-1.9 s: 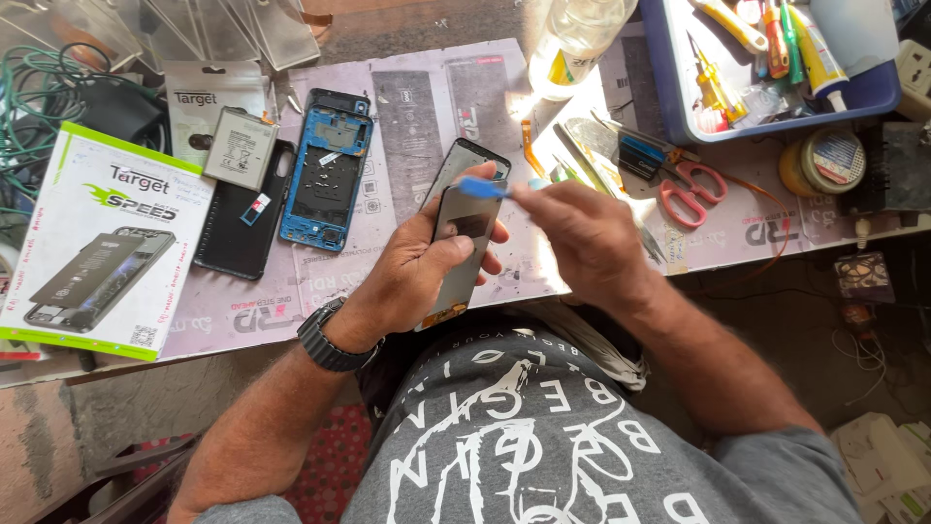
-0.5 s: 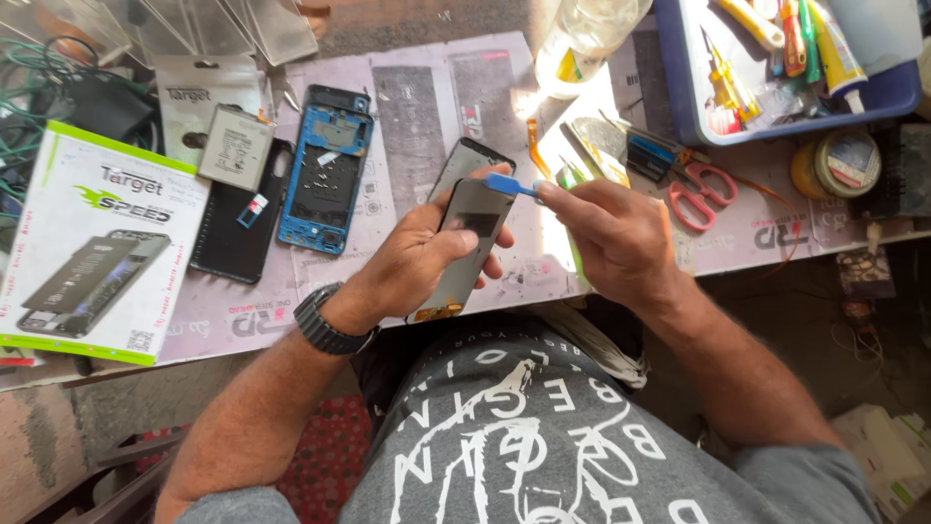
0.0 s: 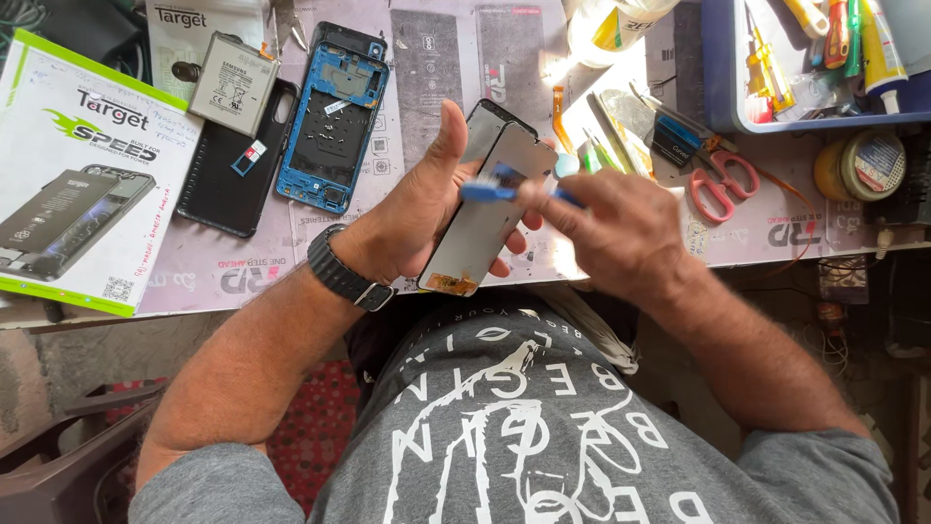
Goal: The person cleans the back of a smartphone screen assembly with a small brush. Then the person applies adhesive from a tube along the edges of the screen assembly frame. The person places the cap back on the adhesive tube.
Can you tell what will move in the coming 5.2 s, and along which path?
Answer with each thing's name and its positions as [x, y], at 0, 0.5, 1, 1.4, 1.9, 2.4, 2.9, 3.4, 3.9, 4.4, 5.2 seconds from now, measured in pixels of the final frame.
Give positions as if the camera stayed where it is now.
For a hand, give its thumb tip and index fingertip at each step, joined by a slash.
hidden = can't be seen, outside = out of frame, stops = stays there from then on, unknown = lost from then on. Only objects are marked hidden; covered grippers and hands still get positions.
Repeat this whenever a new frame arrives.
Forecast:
smartphone screen panel with orange flex: [484, 215] [475, 216] [478, 203] [484, 189] [474, 194] [483, 187] [483, 186] [481, 188] [481, 193] [482, 184] [486, 179]
blue toothbrush: [560, 195] [580, 164] [537, 215] [514, 230] [522, 226] [541, 210] [549, 194] [545, 190] [590, 137] [584, 150] [583, 159]
left hand: [435, 101]/[544, 181] [423, 98]/[536, 171] [445, 98]/[538, 181] [503, 130]/[525, 169] [457, 110]/[536, 153] [444, 94]/[537, 165] [440, 96]/[535, 157] [439, 96]/[537, 152] [505, 221]/[520, 188] [497, 215]/[512, 195] [494, 211]/[528, 144]
right hand: [573, 190]/[527, 185] [570, 182]/[530, 162] [548, 230]/[501, 227] [504, 245]/[466, 236] [520, 233]/[476, 224] [564, 208]/[528, 204] [554, 184]/[512, 178] [558, 202]/[521, 190] [576, 152]/[551, 142] [572, 164]/[555, 157] [578, 165]/[555, 147]

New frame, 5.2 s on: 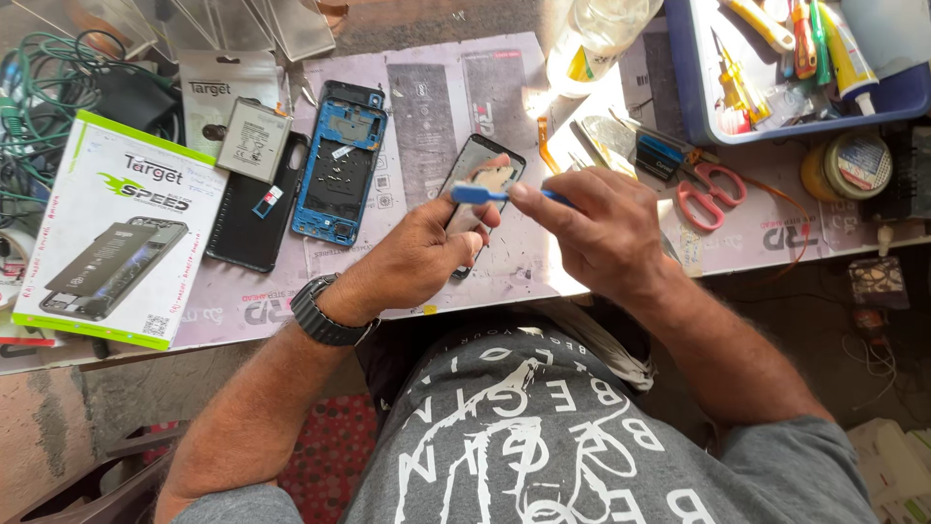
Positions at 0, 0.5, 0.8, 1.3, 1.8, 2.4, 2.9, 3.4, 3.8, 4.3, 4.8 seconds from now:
smartphone screen panel with orange flex: [468, 217] [460, 216] [454, 219] [454, 230] [440, 240] [428, 237] [432, 223] [438, 217] [434, 203] [445, 205] [451, 232]
blue toothbrush: [547, 195] [554, 181] [556, 179] [509, 191] [555, 179] [540, 226] [535, 241] [534, 266] [560, 270] [501, 256] [508, 200]
left hand: [478, 245]/[504, 183] [467, 241]/[498, 195] [465, 243]/[485, 170] [467, 249]/[490, 177] [456, 246]/[475, 173] [421, 230]/[451, 200] [426, 216]/[453, 183] [432, 208]/[459, 173] [415, 184]/[468, 150] [355, 137]/[472, 154] [382, 166]/[484, 188]
right hand: [545, 200]/[519, 187] [549, 193]/[530, 169] [557, 186]/[533, 161] [534, 200]/[511, 184] [555, 184]/[529, 163] [541, 229]/[514, 228] [530, 248]/[493, 241] [539, 268]/[505, 272] [567, 272]/[533, 268] [515, 267]/[474, 260] [521, 210]/[473, 191]

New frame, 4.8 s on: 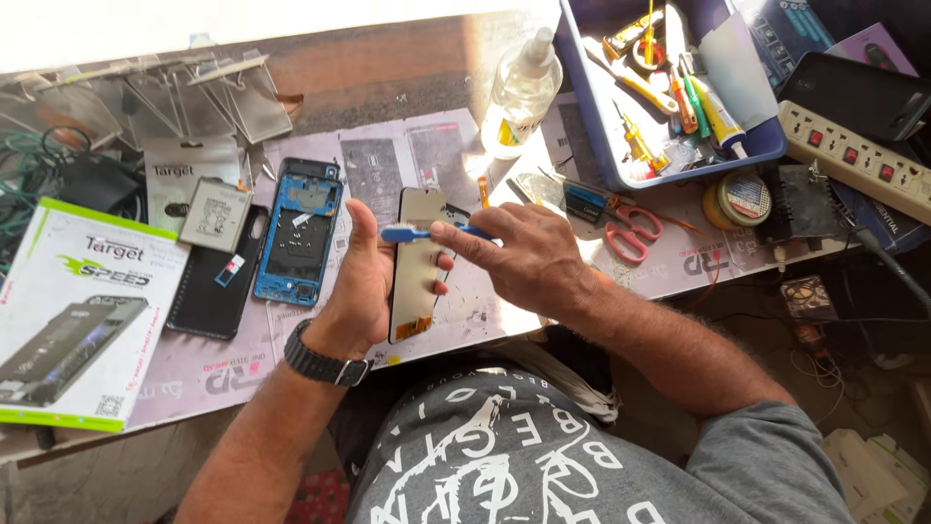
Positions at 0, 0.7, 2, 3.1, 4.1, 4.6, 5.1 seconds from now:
smartphone screen panel with orange flex: [416, 265] [388, 261] [352, 282] [348, 260] [202, 242] stops
blue toothbrush: [465, 230] [609, 213] stops
yellow T7000 adhesive tube: [717, 112] [717, 112] hidden hidden hidden hidden [783, 82]
left hand: [346, 207]/[444, 222] [377, 236]/[409, 214] [229, 268]/[343, 221] [347, 267]/[323, 225] [233, 225]/[235, 213] unknown
right hand: [480, 239]/[434, 224] [611, 221]/[616, 209] [419, 315]/[415, 268] [404, 307]/[395, 291] [502, 304]/[502, 281] unknown

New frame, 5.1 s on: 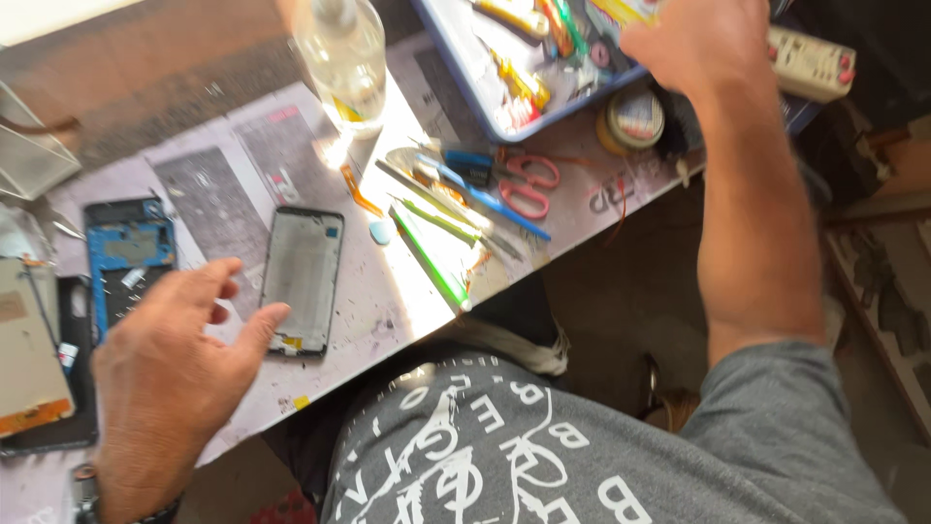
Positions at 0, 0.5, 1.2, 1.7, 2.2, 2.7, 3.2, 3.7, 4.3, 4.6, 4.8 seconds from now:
black-edged silver phone frame: [300, 282] [300, 282] [300, 282] [300, 282] [310, 263] [273, 284] [248, 307] stops
yellow T7000 adhesive tube: [623, 12] [350, 229] [417, 220] [435, 225] [413, 258] [436, 220] [401, 247] [386, 235] [415, 308] [418, 293] [438, 276]
small white tube cap: hidden [375, 351] [374, 332] [372, 318] [370, 346] [392, 318] [379, 342] [296, 308] [319, 351] [321, 345] [326, 330]
left hand: [281, 315]/[236, 267] [329, 317]/[306, 274] [296, 338]/[227, 320] [285, 350]/[229, 332] [362, 301]/[282, 252] [334, 309]/[237, 267] [282, 330]/[252, 308] [305, 340]/[271, 321] [334, 332]/[331, 357] [340, 332]/[324, 338] [338, 323]/[329, 322]
right hand: [658, 16]/outside [404, 288]/[350, 241] [420, 270]/[402, 241] [424, 254]/[417, 233] [398, 268]/[378, 249] [424, 246]/[413, 234] [398, 267]/[389, 250] [385, 251]/[377, 236] [391, 316]/[392, 282] [399, 306]/[396, 271] [417, 290]/[413, 257]

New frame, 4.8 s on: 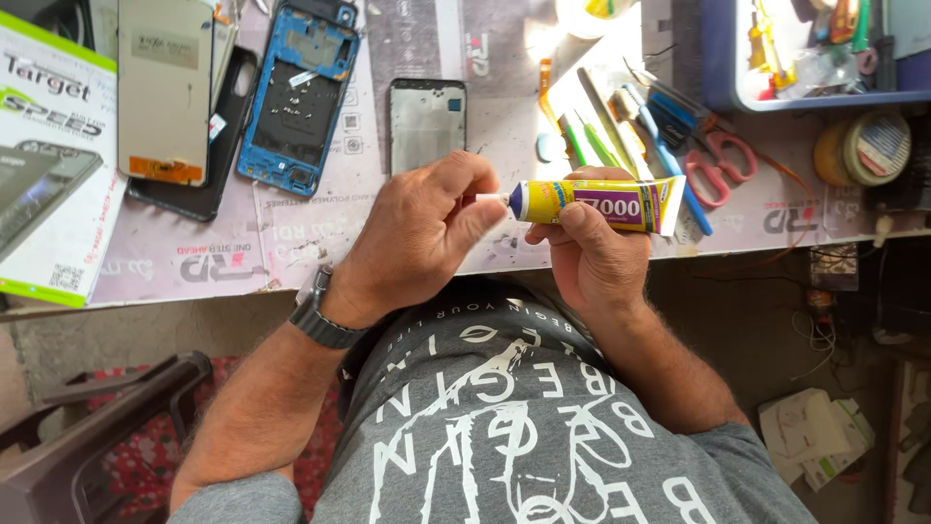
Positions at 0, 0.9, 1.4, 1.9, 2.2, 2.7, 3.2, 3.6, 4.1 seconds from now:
black-edged silver phone frame: [428, 138] [428, 138] [428, 138] [421, 160] [428, 161] [403, 156] [391, 88] [401, 3] outside
yellow T7000 adhesive tube: [599, 204] [722, 191] [675, 200] [642, 204] [633, 193] [631, 183] [651, 170] [597, 115] [578, 103]
small white tube cap: [490, 199] [518, 165] [534, 162] stops
left hand: [499, 199]/[480, 198] [516, 160]/[514, 157] [447, 169]/[372, 106] [434, 160]/[384, 135] [421, 151]/[410, 121] [385, 122]/[474, 109] [341, 57]/[469, 59] outside/[488, 13] outside/[487, 0]
right hand: [574, 208]/[578, 175] [720, 196]/[707, 171] [676, 210]/[655, 191] [637, 215]/[615, 191] [642, 208]/[613, 185] [656, 178]/[607, 174] [648, 160]/[622, 159] [593, 103]/[578, 97] [595, 66]/[558, 92]

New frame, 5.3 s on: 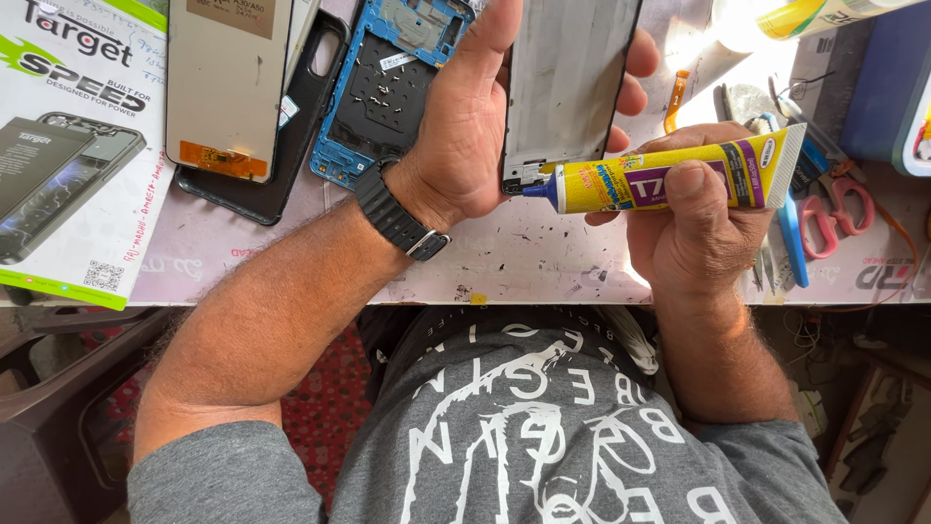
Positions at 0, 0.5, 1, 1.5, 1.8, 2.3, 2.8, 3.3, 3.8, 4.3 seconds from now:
black-edged silver phone frame: [566, 76] [552, 118] [542, 143] [552, 123] [551, 106] [555, 60] [514, 99] [534, 61] [543, 39] [544, 58]
yellow T7000 adhesive tube: [672, 176] [645, 223] [588, 210] [588, 210] [588, 210] [601, 189] [812, 161] [739, 148] [678, 126] [668, 150]
left hand: outside/[622, 38] [500, 21]/[600, 79] [520, 84]/[591, 117] [520, 38]/[604, 83] outside/[599, 53] outside/[610, 0] outside/[572, 33] outside/[583, 8] outside/[594, 5] outside/[593, 11]
right hand: [702, 176]/[668, 162] [624, 211]/[656, 165] [591, 265]/[664, 199] [586, 292]/[647, 223] [574, 293]/[625, 220] [588, 226]/[630, 141] [848, 160]/[798, 148] [744, 151]/[716, 134] [726, 103]/[664, 111] [706, 139]/[663, 137]

